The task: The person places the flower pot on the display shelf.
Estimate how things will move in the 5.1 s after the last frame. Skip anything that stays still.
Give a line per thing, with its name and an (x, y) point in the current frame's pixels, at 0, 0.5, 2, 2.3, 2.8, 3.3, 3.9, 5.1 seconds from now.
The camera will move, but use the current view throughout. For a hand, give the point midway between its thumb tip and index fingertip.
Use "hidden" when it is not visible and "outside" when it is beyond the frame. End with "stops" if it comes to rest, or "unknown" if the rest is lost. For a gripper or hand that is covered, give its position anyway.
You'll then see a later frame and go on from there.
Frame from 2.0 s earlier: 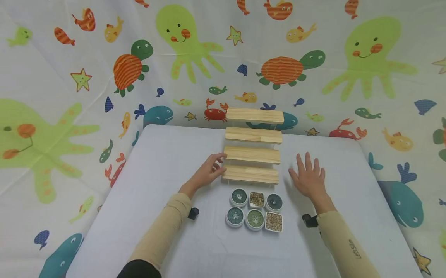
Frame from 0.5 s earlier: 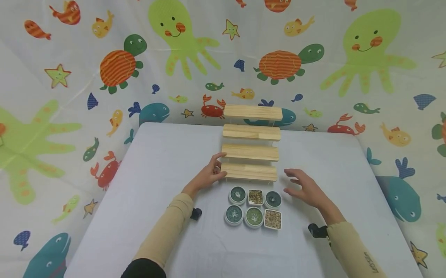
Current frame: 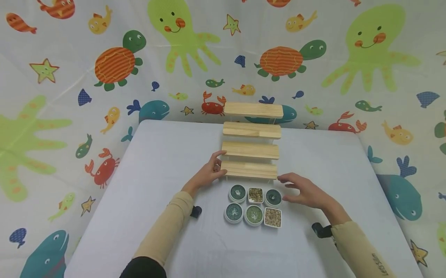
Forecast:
round white pot with dark green succulent: (273, 198) (273, 198) (276, 192) (278, 184) (280, 172) (283, 158) (284, 147) (279, 123)
right hand: (276, 189) (274, 196) (273, 192) (276, 185) (278, 171) (281, 158) (283, 147) (278, 122)

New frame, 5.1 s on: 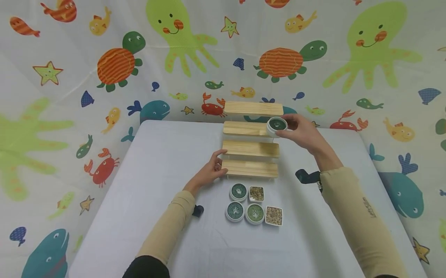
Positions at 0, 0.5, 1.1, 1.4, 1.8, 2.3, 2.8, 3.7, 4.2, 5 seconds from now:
round white pot with dark green succulent: (277, 126) (275, 127) (268, 119) (264, 117) (259, 117) (253, 111) (250, 110) stops
left hand: (223, 161) (224, 171) stops
right hand: (276, 125) (274, 126) (266, 119) (263, 116) (257, 116) (251, 111) (247, 109) (247, 107) (252, 110) (262, 127)

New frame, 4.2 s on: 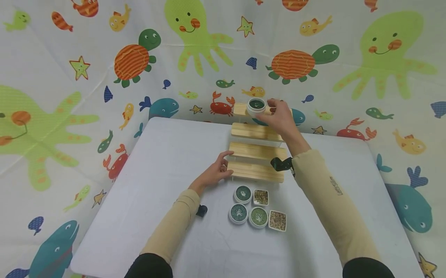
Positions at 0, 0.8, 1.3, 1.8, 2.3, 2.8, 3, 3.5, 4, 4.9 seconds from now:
right hand: (259, 108) (267, 125) (272, 132) (274, 145) (275, 161) (274, 174) (274, 180) (274, 191) (272, 204) (275, 217)

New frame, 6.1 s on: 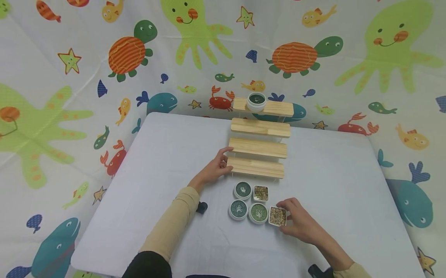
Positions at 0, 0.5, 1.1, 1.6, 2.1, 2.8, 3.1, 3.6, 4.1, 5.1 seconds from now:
square white pot with tan pebbles: (277, 216) (278, 217) (277, 215) (282, 200) (285, 183) (288, 163) (288, 158) (288, 152) (288, 144) (285, 136)
right hand: (275, 219) (275, 219) (276, 217) (281, 202) (285, 185) (287, 165) (287, 159) (287, 151) (287, 143) (284, 136)

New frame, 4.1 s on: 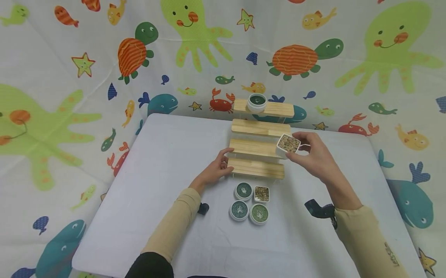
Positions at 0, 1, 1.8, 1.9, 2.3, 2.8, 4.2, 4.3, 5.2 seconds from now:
square white pot with tan pebbles: (288, 145) (285, 138) (285, 129) (285, 128) (287, 125) (287, 122) (284, 115) (284, 115) (284, 110)
right hand: (286, 144) (283, 137) (285, 127) (285, 126) (286, 123) (287, 120) (284, 111) (285, 111) (285, 106)

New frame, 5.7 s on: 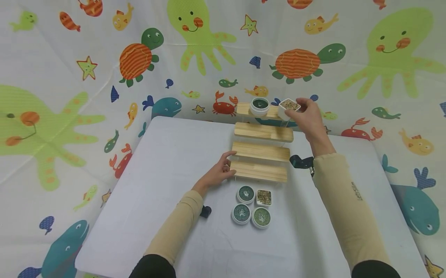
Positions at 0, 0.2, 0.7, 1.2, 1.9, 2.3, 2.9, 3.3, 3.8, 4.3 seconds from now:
right hand: (289, 105) (289, 104) (288, 102) (288, 102) (288, 102) (288, 102) (292, 103) (295, 108) (297, 115) (296, 125)

